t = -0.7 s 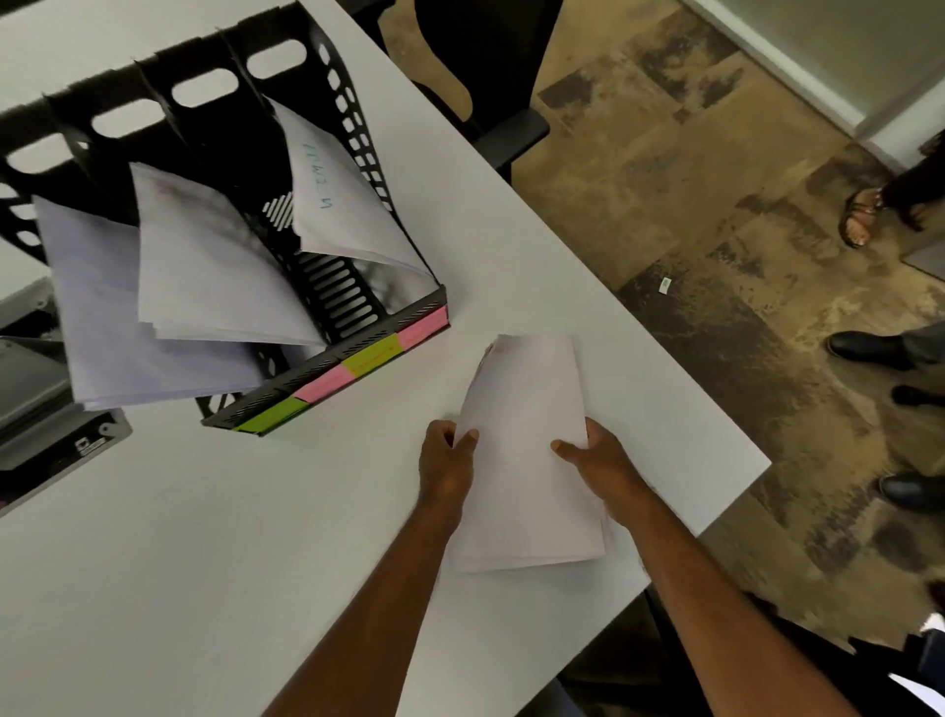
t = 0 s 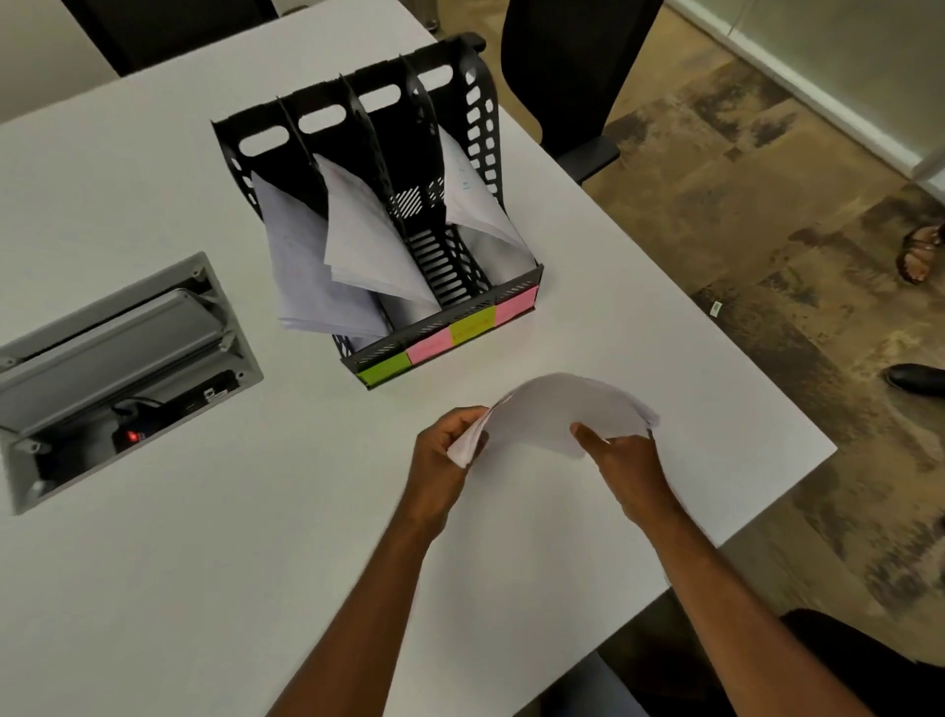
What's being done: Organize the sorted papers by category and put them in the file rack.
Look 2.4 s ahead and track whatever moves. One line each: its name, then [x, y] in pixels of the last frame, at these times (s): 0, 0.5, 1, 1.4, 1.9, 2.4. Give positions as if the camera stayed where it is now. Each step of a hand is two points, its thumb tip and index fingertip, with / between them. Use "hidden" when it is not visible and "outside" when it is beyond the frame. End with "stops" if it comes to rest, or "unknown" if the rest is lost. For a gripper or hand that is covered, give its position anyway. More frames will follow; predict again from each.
stack of white papers with orange writing: [549, 414] [530, 415] [489, 365] [463, 186] [373, 231] [421, 234]
left hand: [487, 433]/[499, 411] [488, 442]/[483, 413] [427, 388]/[435, 373] [413, 358]/[401, 325] [408, 365]/[398, 328] [407, 364]/[399, 330]
right hand: [573, 426]/[580, 407] [573, 434]/[566, 422] [580, 397]/[555, 358] [518, 254]/[519, 192] [444, 293]/[451, 244] [467, 287]/[469, 257]

